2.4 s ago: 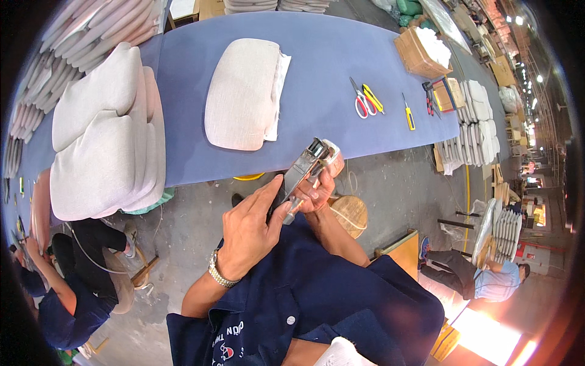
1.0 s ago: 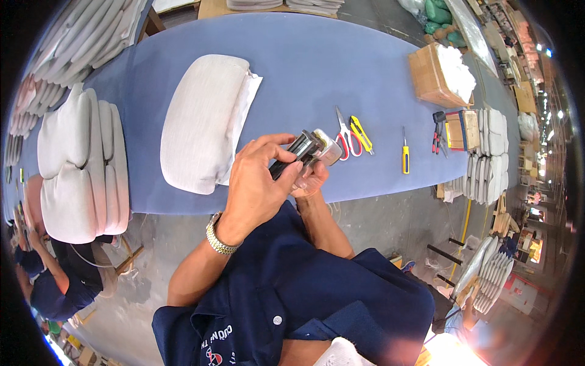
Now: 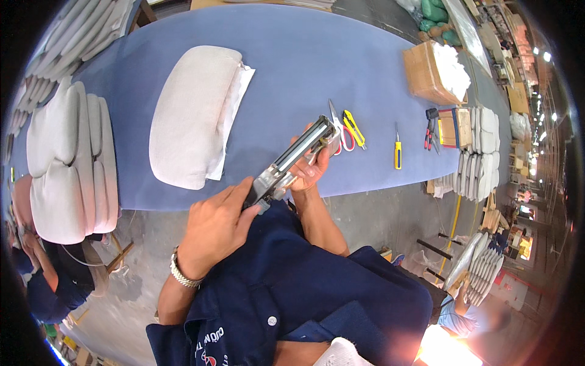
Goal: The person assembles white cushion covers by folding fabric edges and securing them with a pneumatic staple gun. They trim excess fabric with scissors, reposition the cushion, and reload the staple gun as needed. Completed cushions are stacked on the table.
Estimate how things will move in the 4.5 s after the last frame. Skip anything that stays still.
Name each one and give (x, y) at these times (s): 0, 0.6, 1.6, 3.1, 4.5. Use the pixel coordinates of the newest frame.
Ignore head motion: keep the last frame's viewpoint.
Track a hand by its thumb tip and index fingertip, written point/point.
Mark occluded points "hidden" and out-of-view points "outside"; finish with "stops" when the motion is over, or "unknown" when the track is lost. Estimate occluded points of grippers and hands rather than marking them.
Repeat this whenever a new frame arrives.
silver pneumatic staple gun: (294, 163) (291, 176) (308, 186) (333, 221) (296, 329)
long strip of staples: (302, 146) (302, 159) (278, 129) (288, 148) hidden
left hand: (257, 211)/(250, 179) (227, 241)/(224, 213) (253, 156)/(251, 145) (272, 154)/(278, 146) outside
right hand: (329, 151)/(312, 127) (343, 154)/(322, 129) (341, 182)/(335, 166) (363, 226)/(360, 218) (310, 340)/(304, 334)

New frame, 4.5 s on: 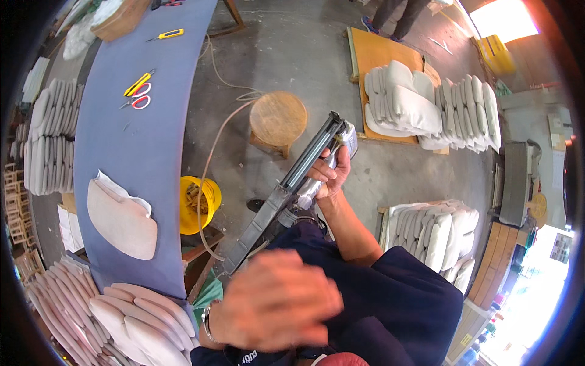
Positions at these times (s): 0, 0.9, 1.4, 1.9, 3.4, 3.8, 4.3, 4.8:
silver pneumatic staple gun: (311, 167) (400, 210) (402, 202) (400, 208) (396, 200) (401, 197) (398, 203) (337, 225)
long strip of staples: hidden hidden (395, 185) (372, 164) hidden hidden hidden hidden
left hand: (321, 335)/(332, 304) (397, 209)/(393, 196) (388, 182)/(389, 184) (364, 162)/(364, 156) (396, 209)/(391, 197) (392, 219)/(393, 194) (374, 253)/(363, 230) (312, 264)/(316, 252)
right hand: (350, 148)/(325, 155) (408, 209)/(401, 201) (408, 196)/(406, 191) (416, 202)/(408, 193) (416, 194)/(390, 166) (416, 191)/(390, 168) (432, 172)/(420, 169) (366, 202)/(352, 208)

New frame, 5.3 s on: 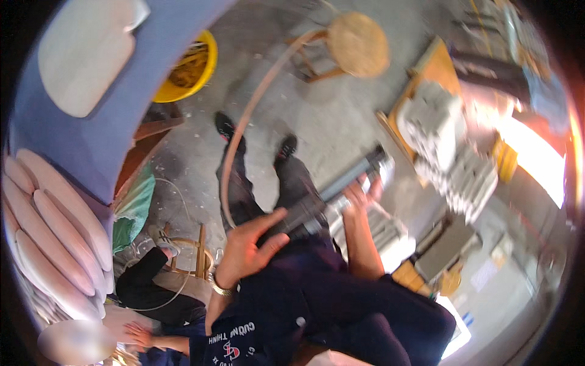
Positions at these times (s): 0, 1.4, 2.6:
silver pneumatic staple gun: (338, 190) (467, 11) hidden
left hand: (287, 240)/(282, 214) (474, 28)/outside outside
right hand: (381, 181)/(366, 167) (472, 37)/outside unknown

